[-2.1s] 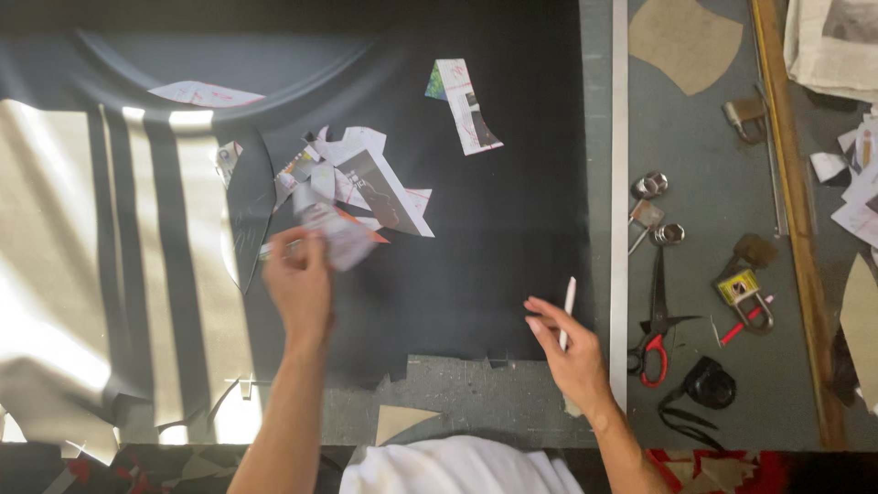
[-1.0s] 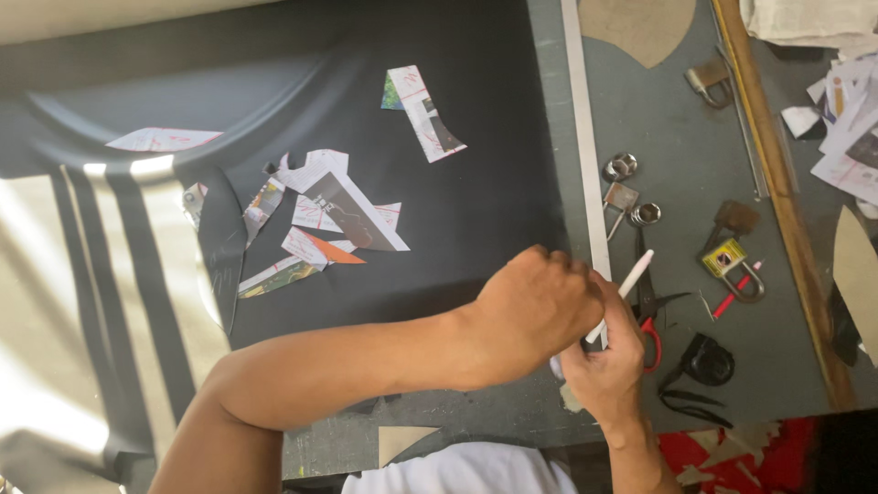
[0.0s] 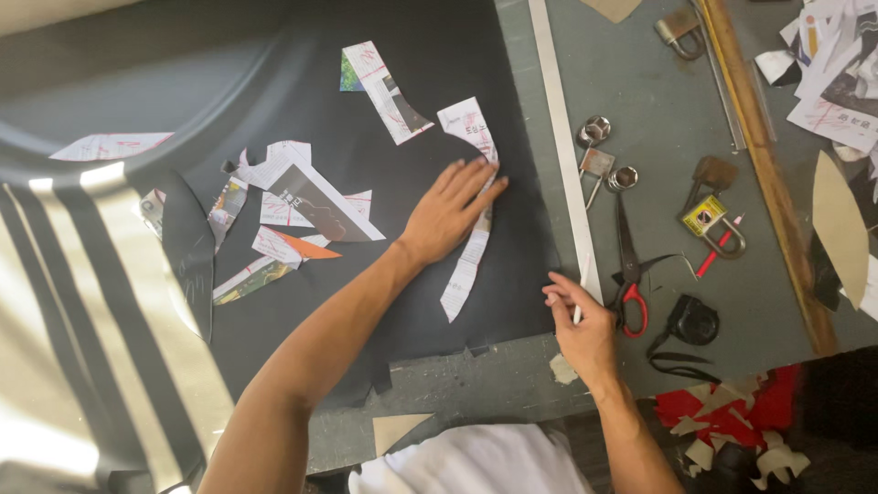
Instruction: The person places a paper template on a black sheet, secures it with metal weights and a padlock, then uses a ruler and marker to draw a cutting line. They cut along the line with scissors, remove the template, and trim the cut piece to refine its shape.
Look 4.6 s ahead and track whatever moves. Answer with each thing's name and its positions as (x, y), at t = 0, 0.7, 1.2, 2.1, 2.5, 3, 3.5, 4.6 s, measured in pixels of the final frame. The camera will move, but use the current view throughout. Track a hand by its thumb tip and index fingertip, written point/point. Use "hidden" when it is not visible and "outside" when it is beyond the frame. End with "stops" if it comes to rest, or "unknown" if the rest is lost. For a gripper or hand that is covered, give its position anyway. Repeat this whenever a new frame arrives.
long curved newspaper template: (483, 213) (515, 213) (512, 206) (505, 193) (509, 204) (510, 205) (507, 200) (506, 193)
white marking pencil: (582, 291) (592, 289) (589, 278) (574, 272) stops
left hand: (478, 209)/(503, 177) (524, 237)/(531, 193) (523, 256)/(510, 191) (522, 271)/(506, 186) (516, 280)/(505, 190) (513, 287)/(505, 191) stops
right hand: (551, 299)/(552, 274) (560, 302)/(559, 276) (546, 304)/(561, 263) (526, 313)/(555, 251) (525, 318)/(553, 254) stops

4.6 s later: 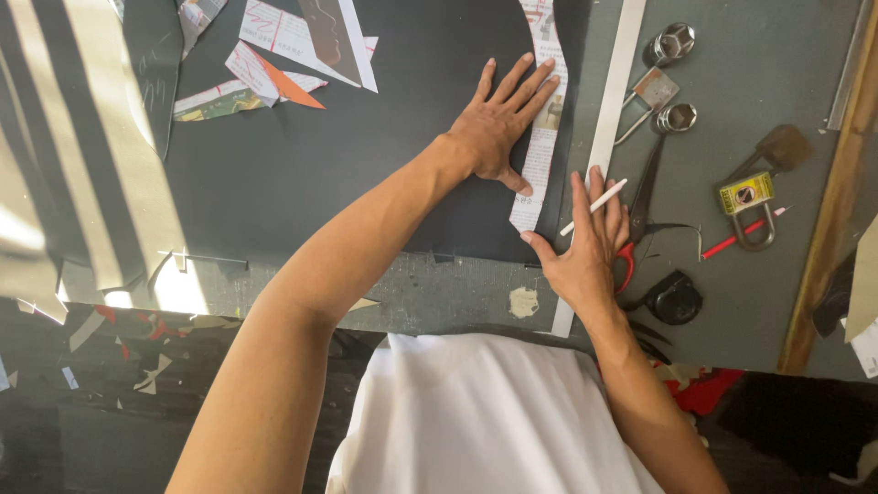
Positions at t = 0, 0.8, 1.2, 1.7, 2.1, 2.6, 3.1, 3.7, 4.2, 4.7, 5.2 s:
white marking pencil: (594, 207) (602, 199) (729, 110) (595, 189) (614, 155) (703, 57) (728, 65) (573, 91) (729, 16) outside outside
chrome hex socket: (675, 119) (675, 119) (675, 119) (558, 187) (520, 218) stops
larger chrome hex socket: (671, 45) (671, 45) (671, 45) (671, 45) (671, 45) (671, 45) (671, 45) (671, 45) (671, 45) outside outside
long-shackle silver padlock: (652, 95) (652, 95) (652, 95) (652, 95) (652, 95) (650, 96) (693, 73) (545, 117) stops
left hand: (521, 202)/(553, 78) (523, 202)/(556, 73) (521, 200)/(552, 73) (515, 200)/(552, 72) (518, 200)/(548, 74) (530, 133)/(549, 75) (522, 165)/(546, 73) (518, 157)/(546, 69) (517, 34)/outside (520, 40)/outside (520, 44)/outside
right hand: (527, 239)/(578, 175) (533, 233)/(584, 167) (653, 124)/(705, 77) (549, 204)/(558, 165) (563, 187)/(577, 143) (641, 103)/(663, 68) (701, 78)/(690, 48) (526, 143)/(539, 88) (648, 54)/outside (608, 6)/outside outside

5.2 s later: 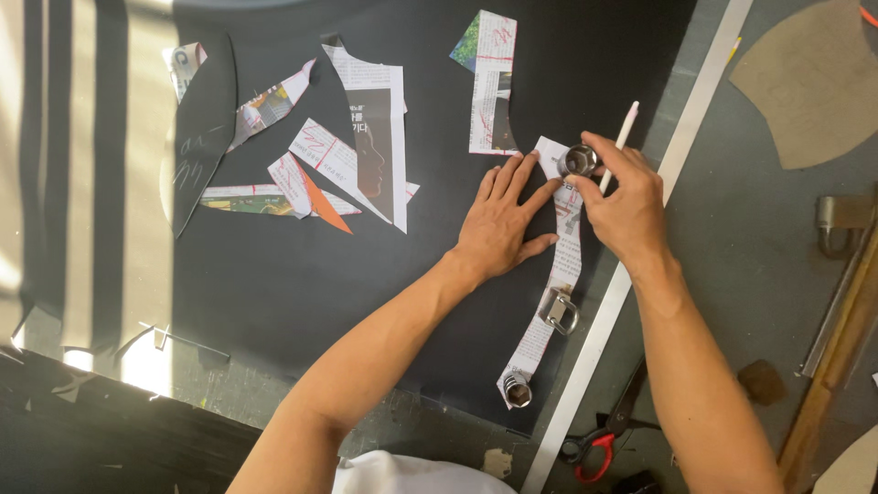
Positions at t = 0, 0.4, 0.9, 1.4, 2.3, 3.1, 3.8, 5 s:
white marking pencil: (619, 145) (605, 138) (667, 340) (631, 397) outside (723, 140) (719, 177) (719, 183)
larger chrome hex socket: (578, 162) (560, 154) stops
long metal ruler: (634, 240) (634, 240) (634, 240) (634, 240) (717, 302) (504, 64) (455, 86) (463, 94)
left hand: (553, 241)/(558, 176) (554, 243)/(555, 178) (555, 209)/(527, 161) (554, 196)/(538, 146) (426, 312)/(434, 291) (476, 167)/(481, 134) (541, 155)/(538, 116) (540, 155)/(533, 121)
right hand: (571, 181)/(586, 135) (557, 174)/(575, 125) (618, 339)/(631, 323) (571, 389)/(607, 383) outside (660, 166)/(684, 141) (669, 185)/(680, 168) (670, 192)/(680, 176)

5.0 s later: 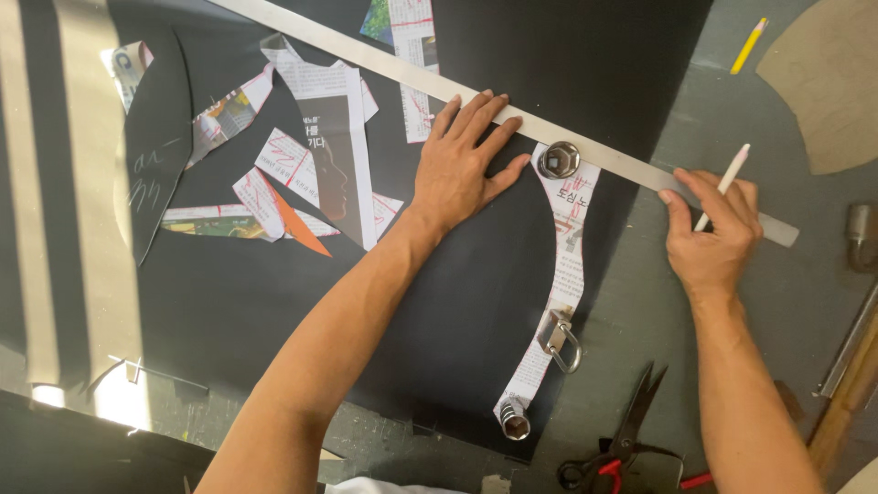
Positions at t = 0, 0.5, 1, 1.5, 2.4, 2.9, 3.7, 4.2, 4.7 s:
white marking pencil: (723, 187) (722, 180) (639, 154) (538, 103) (683, 153) (695, 464) outside (385, 493) (382, 491)
long metal ruler: (446, 91) (445, 90) (438, 89) (432, 84) (424, 63) (524, 147) (468, 238) (467, 227) (466, 226)
left hand: (523, 157)/(514, 119) (524, 156)/(514, 118) (502, 155)/(514, 118) (497, 152)/(514, 115) (495, 143)/(502, 121) (503, 132)/(516, 108) (476, 221)/(491, 158) (454, 261)/(493, 163) (450, 259)/(490, 162)
right hand: (669, 197)/(679, 179) (672, 187)/(678, 170) (648, 166)/(633, 139) (551, 105)/(534, 97) (651, 178)/(666, 165) (649, 468)/(659, 473) (379, 483)/(388, 485) (385, 472)/(383, 481) (375, 474)/(373, 484)

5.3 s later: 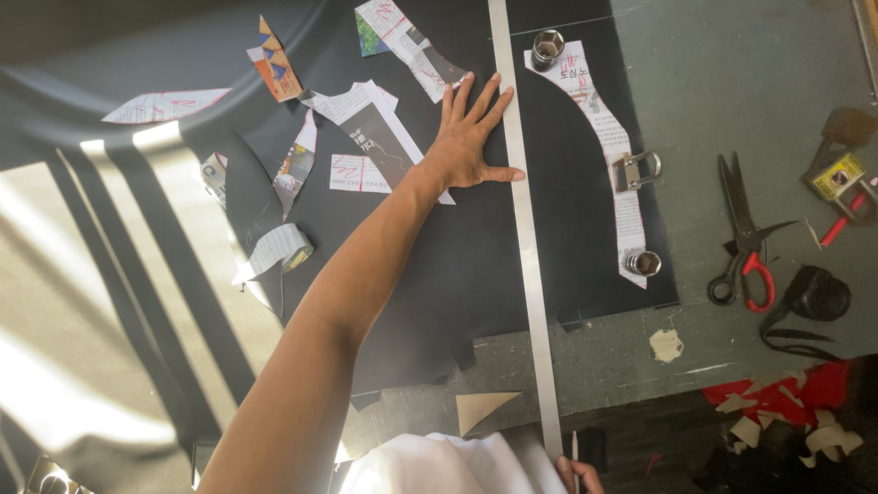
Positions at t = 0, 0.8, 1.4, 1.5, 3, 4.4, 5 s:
white marking pencil: (576, 461) (540, 111) (520, 51) (515, 41) (627, 384) (824, 300) (827, 206)
long-shackle silver padlock: (632, 172) (632, 172) (632, 172) (632, 172) (632, 172) (632, 172) (678, 204)
long metal ruler: (517, 165) (520, 153) (514, 151) (514, 152) (509, 186) (722, 113) (723, 188)
left hand: (521, 188)/(509, 90) (524, 188)/(512, 90) (522, 190)/(506, 95) (523, 191)/(506, 95) (514, 215)/(504, 118) (638, 286)/(638, 262) (715, 210)/(727, 170)
right hand: (560, 444)/(563, 455) (539, 118)/(539, 98) (524, 63)/(519, 51) (519, 50)/(514, 37) (621, 427)/(612, 399) (760, 348)/(789, 309) (785, 258)/(794, 227)

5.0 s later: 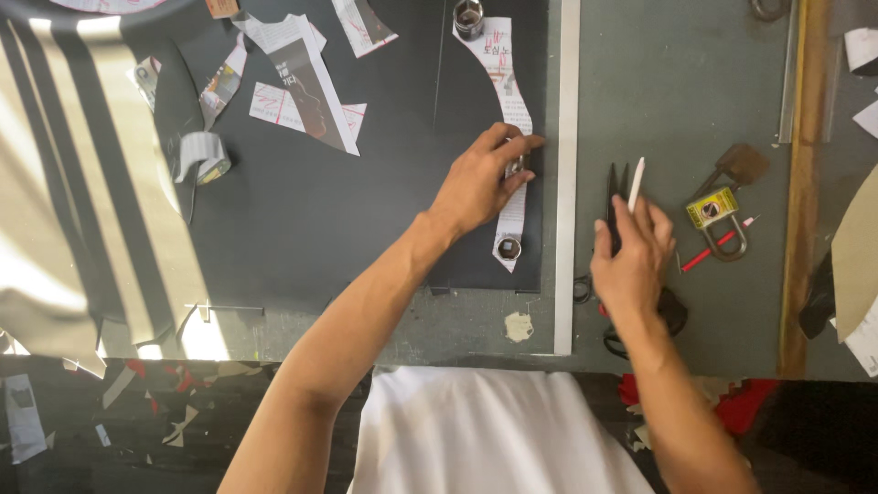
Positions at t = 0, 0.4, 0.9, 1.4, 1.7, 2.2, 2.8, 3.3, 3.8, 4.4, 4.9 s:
white marking pencil: (635, 188) (660, 197) stops
long-shackle silver padlock: (516, 162) (496, 161) (503, 161) (491, 159) stops
red and black scissors: (616, 226) (616, 226) (616, 226) (616, 226) (611, 255) (621, 258) (524, 396) (501, 371) (500, 364) (500, 365) (505, 353)
left hand: (529, 178)/(543, 140) (482, 177)/(488, 143) (481, 174)/(486, 132) (507, 265)/(529, 229) (505, 272)/(517, 241) (508, 276)/(513, 243) (508, 266)/(513, 232) (502, 269)/(508, 236) stops
right hand: (598, 229)/(615, 201) (515, 204)/(523, 149) (514, 210)/(528, 153) (591, 293)/(602, 266) (586, 301)/(615, 256) (597, 302)/(635, 252) (489, 420)/(497, 400) (460, 395)/(474, 385) (455, 387)/(471, 379) (456, 386)/(469, 381) (462, 376)/(475, 372)

